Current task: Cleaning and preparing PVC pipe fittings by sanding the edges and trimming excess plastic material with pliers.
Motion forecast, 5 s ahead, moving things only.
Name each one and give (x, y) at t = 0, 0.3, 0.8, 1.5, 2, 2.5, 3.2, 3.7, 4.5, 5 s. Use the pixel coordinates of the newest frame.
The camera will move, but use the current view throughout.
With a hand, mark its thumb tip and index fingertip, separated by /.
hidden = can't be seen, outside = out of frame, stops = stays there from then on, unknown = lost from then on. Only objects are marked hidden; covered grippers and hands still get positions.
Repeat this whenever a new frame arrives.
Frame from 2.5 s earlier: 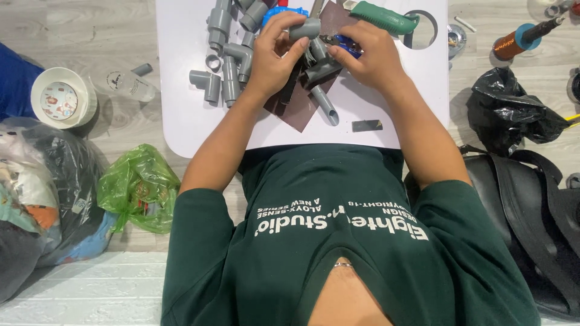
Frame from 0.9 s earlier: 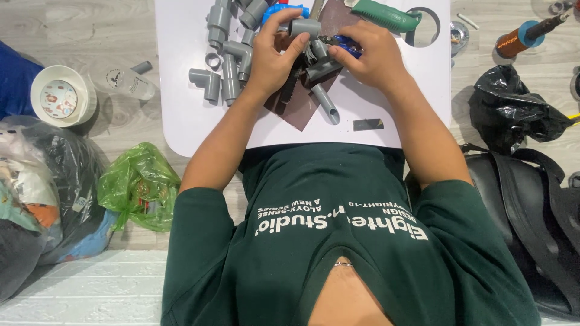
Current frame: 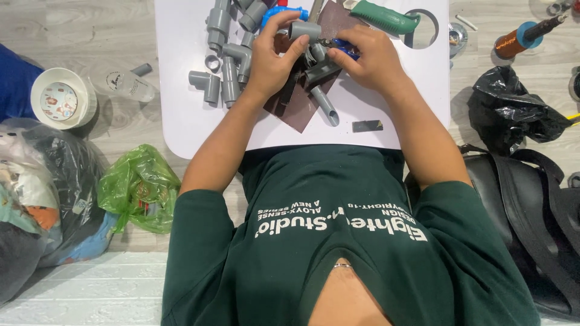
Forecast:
short gray PVC pipe fitting: (305, 31) (306, 32) (306, 33) (307, 36) (306, 34) (306, 35) (292, 28) (301, 39) (303, 44) (304, 45)
left hand: (306, 37)/(300, 16) (305, 37)/(303, 18) (302, 35)/(303, 17) (301, 33)/(305, 18) (307, 39)/(305, 21) (304, 37)/(304, 20) (303, 36)/(291, 16) (309, 46)/(305, 25) (307, 50)/(312, 33) (307, 50)/(312, 33)

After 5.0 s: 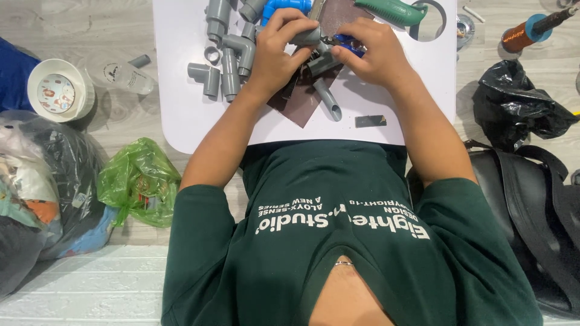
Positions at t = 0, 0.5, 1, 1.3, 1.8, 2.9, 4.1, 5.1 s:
short gray PVC pipe fitting: (306, 36) (307, 36) (307, 37) (307, 37) (307, 36) (310, 34) (309, 31) (304, 24)
blue-handled cutting pliers: (344, 42) (346, 41) (346, 42) (345, 41) (347, 41) (349, 33) stops
left hand: (310, 41)/(315, 24) (309, 42)/(314, 23) (312, 41)/(315, 23) (312, 42)/(316, 23) (315, 42)/(315, 20) (314, 43)/(315, 20) (311, 37)/(315, 16) (295, 24)/(311, 14)
right hand: (333, 49)/(338, 37) (334, 48)/(340, 36) (334, 49)/(340, 35) (335, 49)/(339, 35) (336, 48)/(341, 36) (337, 38)/(344, 24) (339, 40)/(345, 26) (340, 37)/(348, 21)

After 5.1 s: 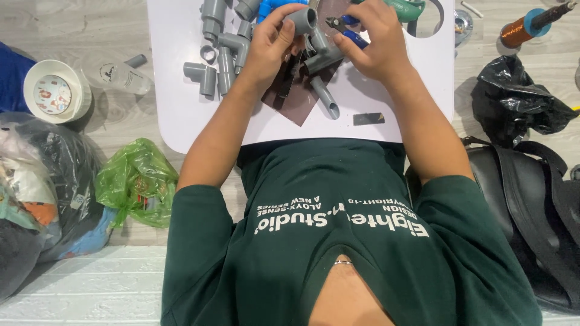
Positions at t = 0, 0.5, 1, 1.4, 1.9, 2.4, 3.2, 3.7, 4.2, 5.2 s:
short gray PVC pipe fitting: (301, 22) (299, 24) (293, 20) (299, 26) (304, 33) (302, 36) (301, 24) (300, 28) (300, 29) (302, 33)
blue-handled cutting pliers: (346, 27) (346, 32) (345, 33) (346, 33) (342, 39) (342, 40) (343, 33) (341, 37) (340, 40) (341, 41)
left hand: (292, 22)/(308, 12) (295, 23)/(300, 9) (302, 26)/(290, 10) (307, 39)/(307, 19) (300, 35)/(313, 31) (298, 32)/(299, 29) (309, 31)/(309, 5) (308, 37)/(312, 15) (307, 38)/(312, 15) (300, 43)/(314, 24)
right hand: (337, 34)/(345, 18) (334, 39)/(342, 23) (333, 41)/(341, 23) (333, 41)/(341, 24) (327, 46)/(336, 26) (327, 47)/(336, 29) (331, 39)/(341, 24) (330, 44)/(336, 28) (329, 47)/(334, 31) (329, 49)/(334, 35)

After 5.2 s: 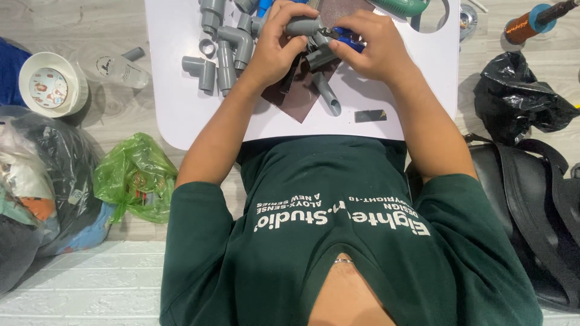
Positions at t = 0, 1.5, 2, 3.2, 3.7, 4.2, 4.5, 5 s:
blue-handled cutting pliers: (343, 35) (342, 38) (342, 37) (342, 43) (347, 31) (366, 20) (364, 17) (373, 20)
green utility knife: (400, 5) (400, 5) (400, 5) (400, 5) (400, 5) (400, 5) (400, 5) outside
left hand: (301, 37)/(315, 17) (300, 38)/(315, 18) (299, 37)/(314, 19) (301, 21)/(315, 19) (295, 13)/(306, 9) (294, 12)/(309, 17) (308, 24)/(310, 20) (306, 20)/(301, 13)
right hand: (331, 43)/(336, 28) (331, 46)/(336, 32) (330, 46)/(337, 28) (329, 51)/(334, 41) (334, 36)/(345, 17) (360, 27)/(366, 7) (361, 15)/(368, 1) (401, 3)/outside

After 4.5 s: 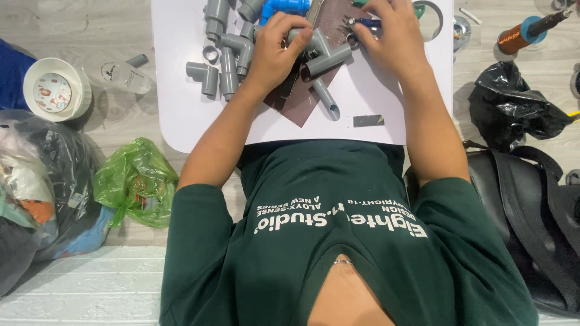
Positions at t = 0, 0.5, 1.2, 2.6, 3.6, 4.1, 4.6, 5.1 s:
short gray PVC pipe fitting: (297, 37) (294, 30) (299, 35) (298, 36) (290, 36) (285, 6) (292, 10) (294, 10)
green utility knife: (416, 11) (385, 4) (417, 9) (417, 5) (406, 8) (375, 10) (348, 15) (365, 7)
left hand: (309, 32)/(311, 29) (307, 29)/(302, 22) (294, 25)/(308, 20) (307, 32)/(310, 20) (299, 36)/(303, 22) (274, 7)/outside (281, 10)/(288, 7) (298, 20)/(298, 3)
right hand: (359, 25)/(366, 12) (397, 15)/outside outside outside/(403, 8) outside/(399, 8) (362, 20)/(368, 3) (346, 32)/(345, 9) (367, 20)/(356, 7)

